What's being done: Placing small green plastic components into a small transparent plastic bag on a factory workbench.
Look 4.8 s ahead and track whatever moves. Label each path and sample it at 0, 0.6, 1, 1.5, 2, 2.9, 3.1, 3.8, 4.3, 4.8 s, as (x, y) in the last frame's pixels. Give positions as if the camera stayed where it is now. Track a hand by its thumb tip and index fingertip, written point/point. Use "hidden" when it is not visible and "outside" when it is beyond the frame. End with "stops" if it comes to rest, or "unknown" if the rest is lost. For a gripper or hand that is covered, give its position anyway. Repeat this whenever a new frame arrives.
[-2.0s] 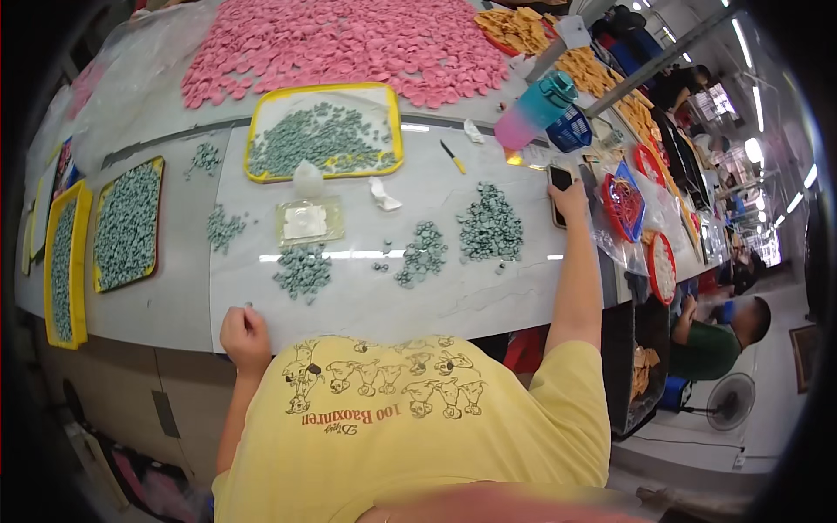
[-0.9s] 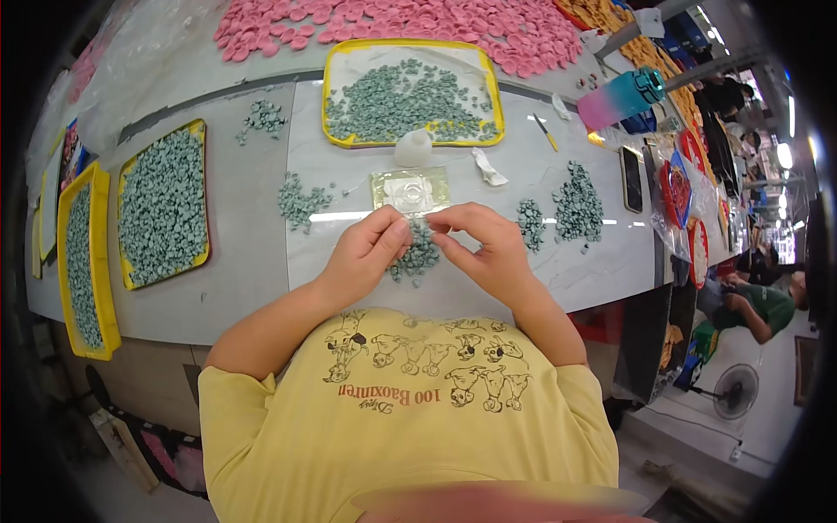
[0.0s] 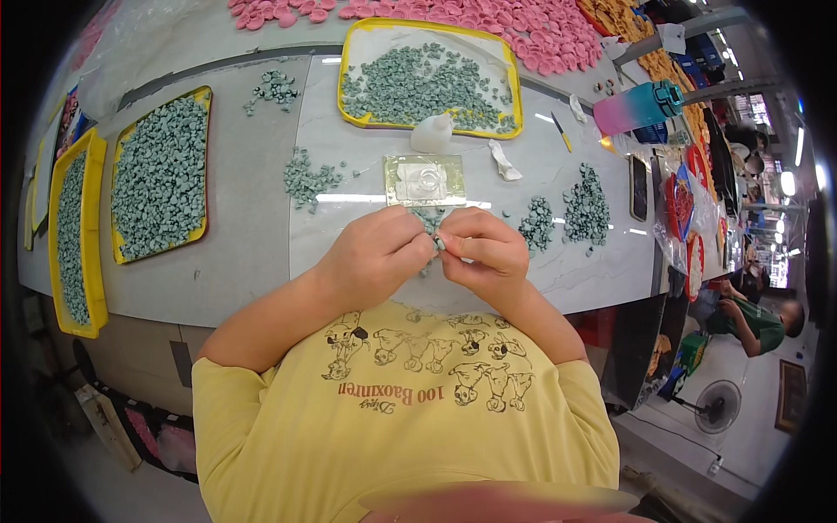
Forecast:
small green plastic piece: (438, 243) (443, 223) (427, 225) (423, 228) hidden hidden hidden hidden hidden hidden
small green plastic cap: hidden hidden hidden hidden hidden hidden hidden (416, 172) (407, 184) (403, 204)
left hand: (420, 256)/(419, 247) (424, 238)/(424, 230) (416, 229)/(415, 238) (416, 232)/(409, 239) (433, 240)/(428, 242) (469, 236)/(470, 245) (446, 242)/(452, 234) (392, 211)/(398, 208) (376, 203)/(380, 214) (383, 205)/(386, 223)
right hand: (441, 248)/(445, 239) (445, 234)/(446, 221) (431, 231)/(431, 215) (428, 237)/(426, 224) (505, 212)/(505, 202) (485, 249)/(485, 235) (466, 251)/(464, 236) (430, 195)/(420, 177) (413, 187)/(412, 189) (408, 217)/(408, 207)

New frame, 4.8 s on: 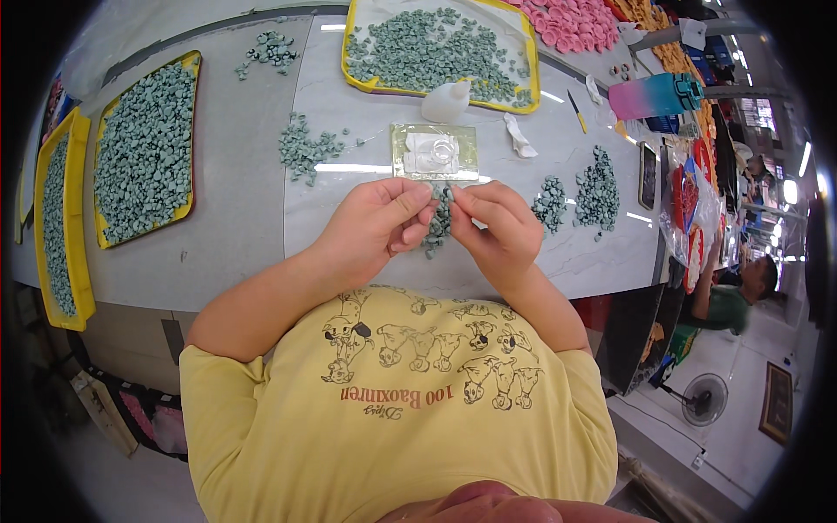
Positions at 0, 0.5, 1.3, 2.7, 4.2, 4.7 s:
handful of small green plastic pieces: (305, 148) (305, 148) (305, 148) hidden (321, 150) (343, 153)
small green plastic cap: (449, 187) (435, 197) hidden hidden hidden hidden
small green plastic cap: hidden hidden hidden hidden (639, 239) (585, 205)
left hand: (422, 187)/(425, 211) (421, 198)/(420, 211) (409, 205)/(400, 198) (315, 164)/(297, 169) (475, 116)/(489, 128) (519, 125)/(523, 129)
right hand: (452, 204)/(457, 193) (439, 215)/(441, 205) (523, 208)/(527, 195) (546, 239)/(543, 226) (641, 248)/(645, 236) (621, 244)/(624, 242)

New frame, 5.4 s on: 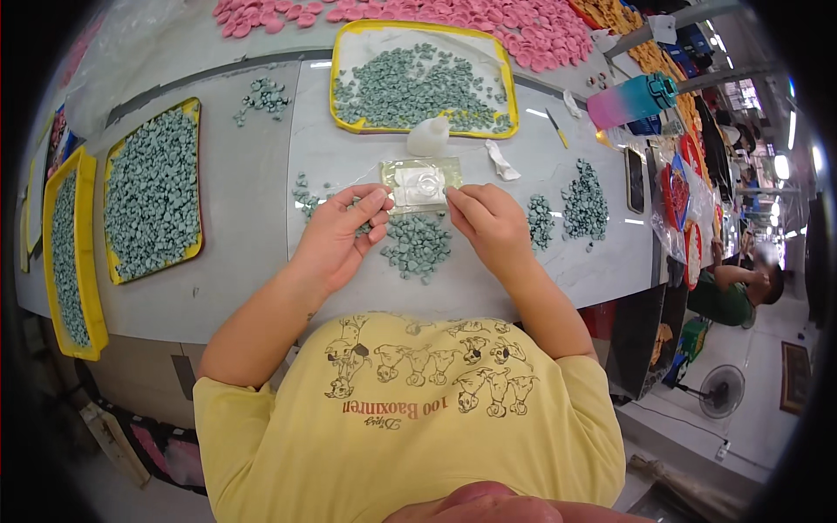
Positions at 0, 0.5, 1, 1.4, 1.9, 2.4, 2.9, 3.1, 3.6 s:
handful of small green plastic pieces: (362, 225) (340, 228) (367, 239) (368, 240) hidden hidden hidden hidden hidden
small green plastic cap: (445, 191) (402, 182) (401, 208) (385, 217) (381, 221) hidden hidden hidden hidden
left hand: (376, 191)/(384, 190) (349, 190)/(357, 197) (377, 199)/(369, 230) (376, 201)/(371, 234) (371, 209)/(370, 235) (393, 212)/(390, 243) (398, 213)/(405, 230) (404, 220)/(414, 228) (393, 215)/(405, 221)
right hand: (456, 206)/(453, 192) (420, 201)/(407, 186) (407, 217)/(409, 209) (394, 229)/(393, 219) (388, 230)/(386, 222) (454, 226)/(454, 211) (455, 226)/(454, 212) (426, 226)/(426, 211) (420, 221)/(415, 210)

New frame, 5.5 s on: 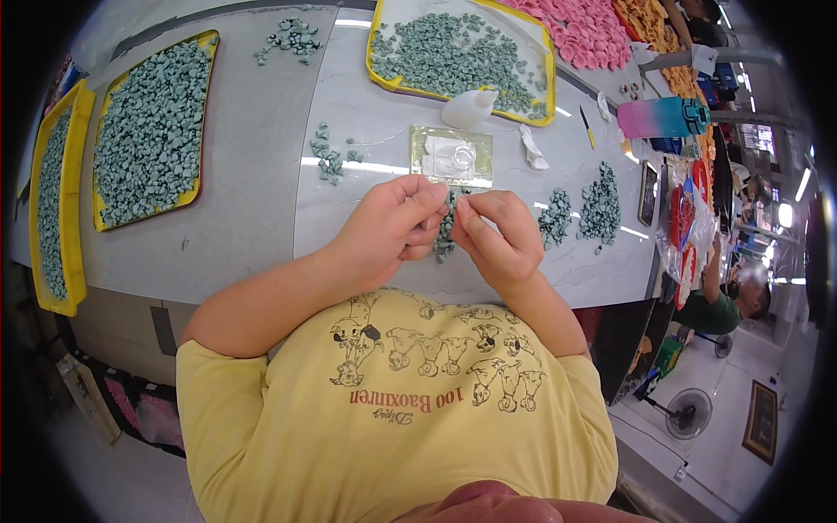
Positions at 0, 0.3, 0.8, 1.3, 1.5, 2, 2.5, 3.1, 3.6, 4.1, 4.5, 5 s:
handful of small green plastic pieces: hidden (410, 204) (427, 206) (431, 206) (433, 208) (432, 194) (419, 184) (407, 183) (409, 213) (408, 225) (375, 207) (329, 184)
small green plastic cap: hidden hidden hidden hidden hidden (517, 189) (502, 170) (470, 158) (461, 172) (443, 194) (443, 200) hidden
left hand: (440, 186)/(432, 207) (443, 197)/(434, 211) (458, 202)/(445, 214) (465, 200)/(450, 216) (466, 204)/(451, 219) (462, 189)/(468, 195) (450, 173)/(454, 174) (434, 169)/(439, 177) (425, 173)/(427, 187) (429, 186)/(429, 205) (432, 195)/(432, 214) (318, 136)/(331, 145)
right hand: (458, 213)/(462, 206) (456, 210)/(463, 201) (488, 220)/(488, 203) (532, 240)/(533, 230) (532, 239)/(531, 229) (522, 195)/(522, 186) (506, 181)/(510, 171) (485, 180)/(477, 160) (471, 185)/(475, 174) (451, 210)/(455, 202) (449, 216)/(454, 208) (434, 143)/(427, 128)

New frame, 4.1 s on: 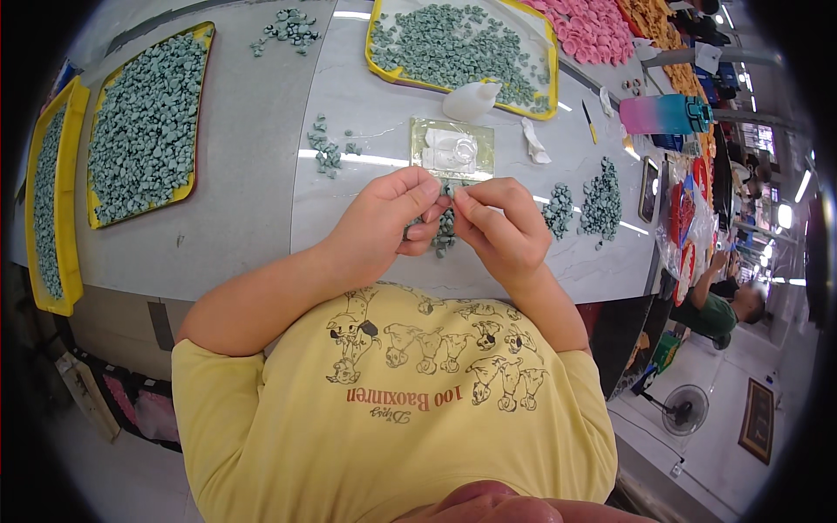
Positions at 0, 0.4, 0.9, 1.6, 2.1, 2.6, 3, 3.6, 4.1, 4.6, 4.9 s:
handful of small green plastic pieces: (413, 224) (377, 205) (328, 180) (256, 251) (320, 227) (420, 222) (401, 211) (374, 223) (371, 218) (367, 213) (364, 210)
small green plastic cap: hidden hidden hidden hidden hidden (520, 184) (489, 158) (444, 168) (427, 185) (412, 200) (406, 197)
left hand: (436, 182)/(435, 203) (439, 192)/(439, 213) (316, 128)/(330, 138) (250, 185)/(268, 213) (332, 164)/(349, 185) (431, 163)/(439, 180) (415, 159)/(421, 178) (389, 176)/(397, 197) (398, 191)/(404, 209) (394, 195)/(394, 216) (391, 199)/(388, 212)
right hand: (458, 208)/(464, 200) (456, 214)/(462, 206) (443, 136)/(435, 120) (260, 106)/(263, 92) (478, 161)/(477, 157) (530, 193)/(533, 184) (498, 179)/(498, 161) (450, 184)/(454, 170) (432, 198)/(437, 196) (425, 213)/(419, 205) (415, 211)/(414, 198)

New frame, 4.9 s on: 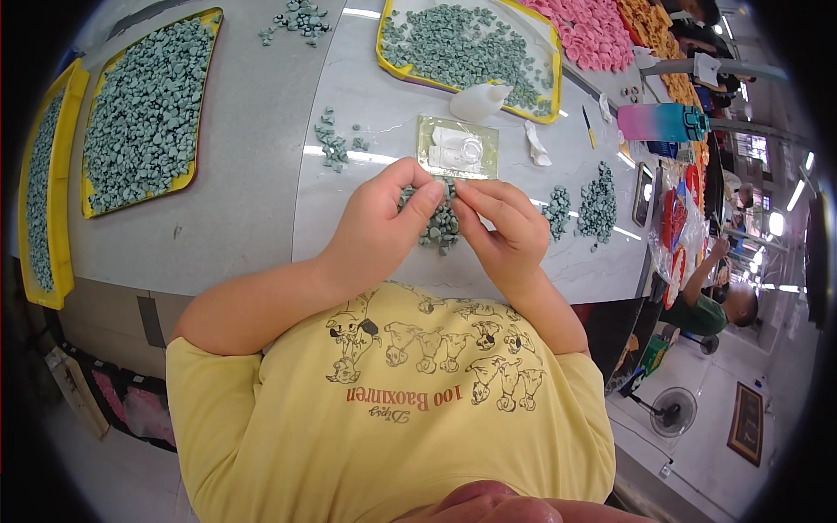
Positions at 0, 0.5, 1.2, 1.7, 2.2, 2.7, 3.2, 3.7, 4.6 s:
crumpled white tissue: (538, 145) (538, 145) (538, 145) (538, 145) (538, 145) (538, 145) (579, 142) stops
handful of small green plastic pieces: (407, 197) (430, 205) (442, 199) (551, 216) (550, 233) (549, 252) (548, 272) (547, 234) (605, 296)
small green plastic cap: (450, 187) (469, 203) hidden hidden hidden hidden hidden hidden hidden
left hand: (436, 188)/(430, 202) (459, 203)/(448, 215) (478, 200)/(478, 204) (573, 219)/(565, 223) unknown
right hand: (455, 203)/(459, 189) (485, 214)/(484, 199) (562, 220)/(563, 204) (656, 238)/(661, 228) (626, 264)/(646, 237) (625, 232)/(639, 207) (644, 187)/(646, 175) (605, 234)/(610, 218) (758, 389)/(727, 399)

